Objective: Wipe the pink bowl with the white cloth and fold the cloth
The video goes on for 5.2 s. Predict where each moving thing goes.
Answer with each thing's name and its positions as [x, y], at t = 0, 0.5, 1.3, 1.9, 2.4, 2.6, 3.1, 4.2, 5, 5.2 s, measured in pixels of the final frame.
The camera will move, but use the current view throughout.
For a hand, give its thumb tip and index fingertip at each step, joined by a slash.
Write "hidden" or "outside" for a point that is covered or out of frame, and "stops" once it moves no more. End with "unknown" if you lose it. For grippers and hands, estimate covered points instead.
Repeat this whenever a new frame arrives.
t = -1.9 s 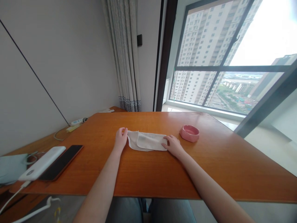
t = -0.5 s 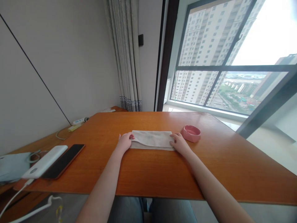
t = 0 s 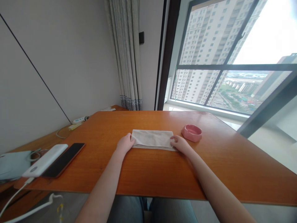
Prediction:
left hand: [135, 139]/[133, 138] [134, 140]/[134, 136] [134, 140]/[135, 138] [138, 142]/[134, 135] [139, 143]/[135, 132] [139, 145]/[137, 134] [130, 136]/[128, 124] [156, 149]/[159, 149] [152, 146]/[148, 136] [156, 149]/[153, 139]
right hand: [172, 144]/[170, 139] [174, 145]/[174, 145] [177, 146]/[176, 145] [175, 143]/[173, 141] [157, 147]/[159, 138] [157, 147]/[159, 138] [161, 144]/[158, 143] [164, 140]/[160, 140] [160, 145]/[160, 139] [160, 144]/[159, 134]

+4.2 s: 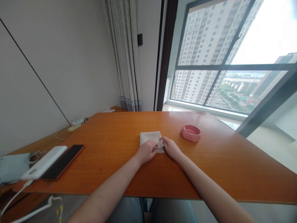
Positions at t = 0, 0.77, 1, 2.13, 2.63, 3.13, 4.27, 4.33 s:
white cloth: [151, 139] [151, 141] [155, 144] [206, 155] stops
left hand: [155, 149]/[158, 149] [151, 147]/[147, 137] [155, 150]/[153, 139] [149, 146]/[150, 142] [149, 149]/[152, 147] [148, 149]/[151, 149] [150, 146]/[149, 149] [150, 146]/[149, 149]
right hand: [164, 141]/[159, 140] [159, 145]/[159, 139] [159, 145]/[158, 134] [201, 144]/[197, 137] [147, 148]/[140, 143] [147, 147]/[141, 144] unknown

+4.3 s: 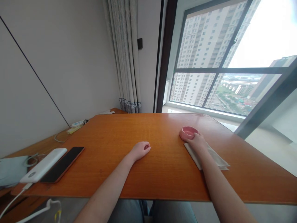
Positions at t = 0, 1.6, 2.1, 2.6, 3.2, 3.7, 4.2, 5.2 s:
white cloth: [209, 156] [209, 156] [209, 156] [186, 155] [168, 155] [139, 153] [98, 154] [93, 156]

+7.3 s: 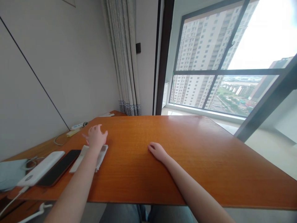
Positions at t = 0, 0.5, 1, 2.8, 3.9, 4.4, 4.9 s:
white cloth: [90, 159] [90, 159] [90, 159] [99, 158] [173, 125] [148, 135] [149, 138]
pink bowl: [95, 140] [97, 139] [138, 137] [148, 141] [149, 141] [147, 140] [146, 139]
left hand: [106, 131]/[102, 127] [104, 140]/[102, 142] [141, 144]/[139, 144] [103, 148]/[101, 148] [142, 136]/[142, 132] unknown
right hand: [149, 146]/[150, 151] [149, 146]/[150, 151] [156, 137]/[155, 134] [148, 149]/[150, 142] [173, 127]/[172, 124] [148, 141]/[147, 142] [144, 146]/[147, 144]

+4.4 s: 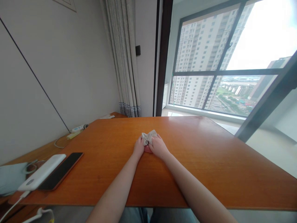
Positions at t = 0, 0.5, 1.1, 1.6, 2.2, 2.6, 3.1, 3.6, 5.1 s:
pink bowl: [149, 142] [148, 142] [146, 139] [146, 135] [146, 136] [146, 136] [146, 136] [147, 135] [142, 136]
right hand: [149, 144]/[148, 144] [146, 149]/[149, 147] [146, 149]/[146, 142] [147, 145]/[144, 140] [147, 146]/[143, 142] [149, 147]/[146, 146] [148, 147]/[146, 144] [148, 144]/[145, 141] [144, 149]/[141, 143]

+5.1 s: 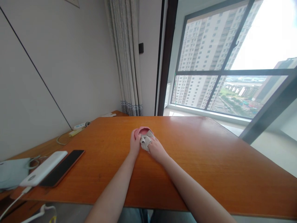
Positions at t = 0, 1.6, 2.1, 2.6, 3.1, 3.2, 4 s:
white cloth: [147, 141] [153, 140] [168, 128] [148, 135] [158, 133] [156, 136] [158, 136]
pink bowl: [144, 135] [149, 136] [150, 139] [142, 133] [152, 143] [154, 145] [156, 145]
left hand: [139, 134]/[138, 130] [148, 136]/[144, 131] [147, 136]/[146, 134] [144, 133]/[137, 129] unknown
right hand: [145, 148]/[142, 142] [150, 146]/[147, 141] [165, 135]/[163, 130] [149, 143]/[147, 132] [160, 137]/[157, 134] [160, 137]/[156, 135] [161, 138]/[158, 138]

